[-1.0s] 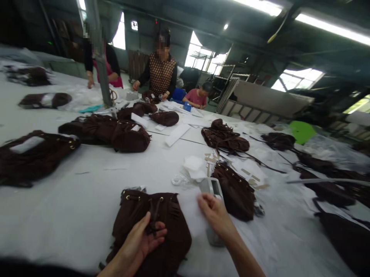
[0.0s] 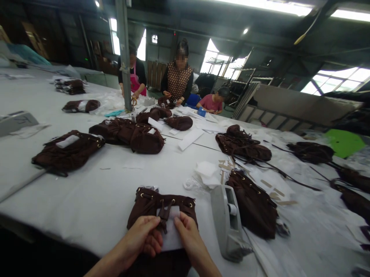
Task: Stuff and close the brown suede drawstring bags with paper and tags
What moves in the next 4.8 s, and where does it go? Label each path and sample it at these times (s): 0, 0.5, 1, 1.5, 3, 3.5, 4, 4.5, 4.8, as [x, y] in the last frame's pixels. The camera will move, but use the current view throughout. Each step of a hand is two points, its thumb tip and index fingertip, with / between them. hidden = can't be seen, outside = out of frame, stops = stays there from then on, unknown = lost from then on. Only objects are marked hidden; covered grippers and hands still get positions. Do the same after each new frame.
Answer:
white wrapping paper sheet: [170, 229] [165, 233] [169, 221] [166, 218] hidden hidden [158, 217] [154, 220] [152, 218]
left hand: [162, 213]/[160, 223] [160, 214]/[159, 225] [164, 218]/[161, 230] [164, 221]/[164, 228] unknown
right hand: [173, 216]/[168, 219] [161, 215]/[160, 219] [173, 215]/[170, 216] [165, 213]/[165, 212] unknown

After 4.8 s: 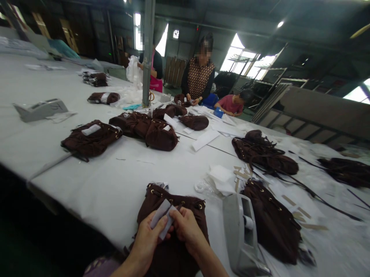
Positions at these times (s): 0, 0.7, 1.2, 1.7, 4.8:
white wrapping paper sheet: [163, 218] [164, 224] [166, 228] [167, 222] hidden
left hand: [168, 215]/[169, 210] [164, 231]/[171, 217] [162, 221]/[167, 212] [171, 219]/[169, 228] unknown
right hand: [170, 209]/[173, 216] [170, 215]/[173, 223] [170, 209]/[173, 221] [170, 211]/[169, 223] [193, 239]/[190, 244]

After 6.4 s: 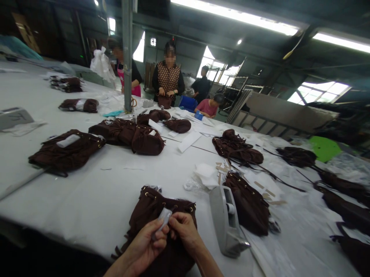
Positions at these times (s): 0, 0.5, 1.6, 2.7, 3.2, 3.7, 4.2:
white wrapping paper sheet: [163, 222] [163, 220] [163, 229] [159, 232] [163, 227] stops
left hand: [164, 219]/[166, 221] [168, 220]/[167, 227] [165, 237]/[162, 234] [165, 238]/[161, 233] [165, 231]/[164, 229] stops
right hand: [168, 217]/[169, 224] [164, 212]/[165, 223] [247, 233]/[241, 238] [243, 267]/outside [170, 235]/[169, 245] [162, 228]/[167, 238] [164, 227]/[168, 238]

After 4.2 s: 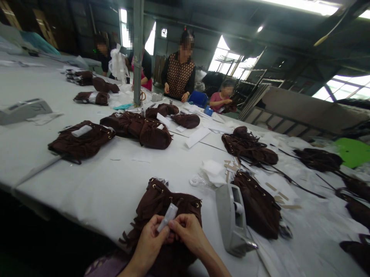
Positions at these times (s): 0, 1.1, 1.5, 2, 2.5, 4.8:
brown suede drawstring bag: [168, 227] [168, 226] [167, 226] [166, 225] [165, 223] [136, 174]
white wrapping paper sheet: [168, 218] [169, 218] [170, 219] [172, 222] [173, 224] [119, 158]
left hand: [171, 223]/[170, 222] [166, 217]/[167, 223] [169, 218]/[168, 223] [170, 219]/[170, 224] [165, 221]/[168, 224] [92, 164]/[91, 156]
right hand: [169, 220]/[173, 231] [165, 216]/[171, 226] [170, 220]/[174, 225] [182, 222]/[180, 233] [182, 219]/[182, 227] unknown

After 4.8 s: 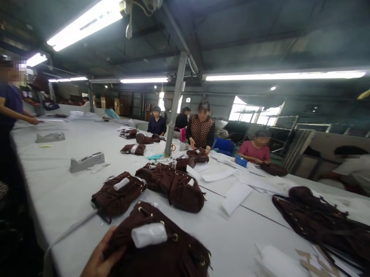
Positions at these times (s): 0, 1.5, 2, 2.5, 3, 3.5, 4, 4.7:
brown suede drawstring bag: [156, 250] hidden hidden [125, 190] stops
white wrapping paper sheet: [149, 235] hidden hidden hidden hidden hidden hidden [121, 173]
brown suede drawstring bag: [186, 193] [186, 193] [186, 193] [186, 193] [187, 194] [193, 196] [196, 198] [197, 198]

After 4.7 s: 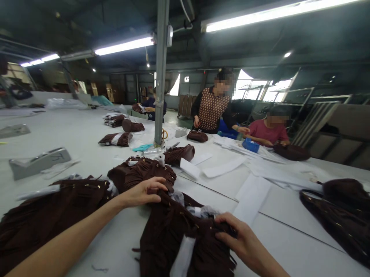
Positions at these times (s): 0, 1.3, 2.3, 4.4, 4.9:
brown suede drawstring bag: [185, 242] [215, 219] stops
brown suede drawstring bag: [145, 177] [145, 209] [159, 202] [166, 182] [166, 182]
brown suede drawstring bag: [120, 175] [120, 175] [134, 172] [126, 194] [139, 205]
left hand: [158, 194]/[159, 190] [116, 197]/[119, 187] [130, 156]/[131, 156] [101, 170]/[105, 159] [117, 187]/[123, 173]
right hand: [219, 233]/[215, 225] [173, 216]/[178, 178] [185, 197]/[185, 200] unknown

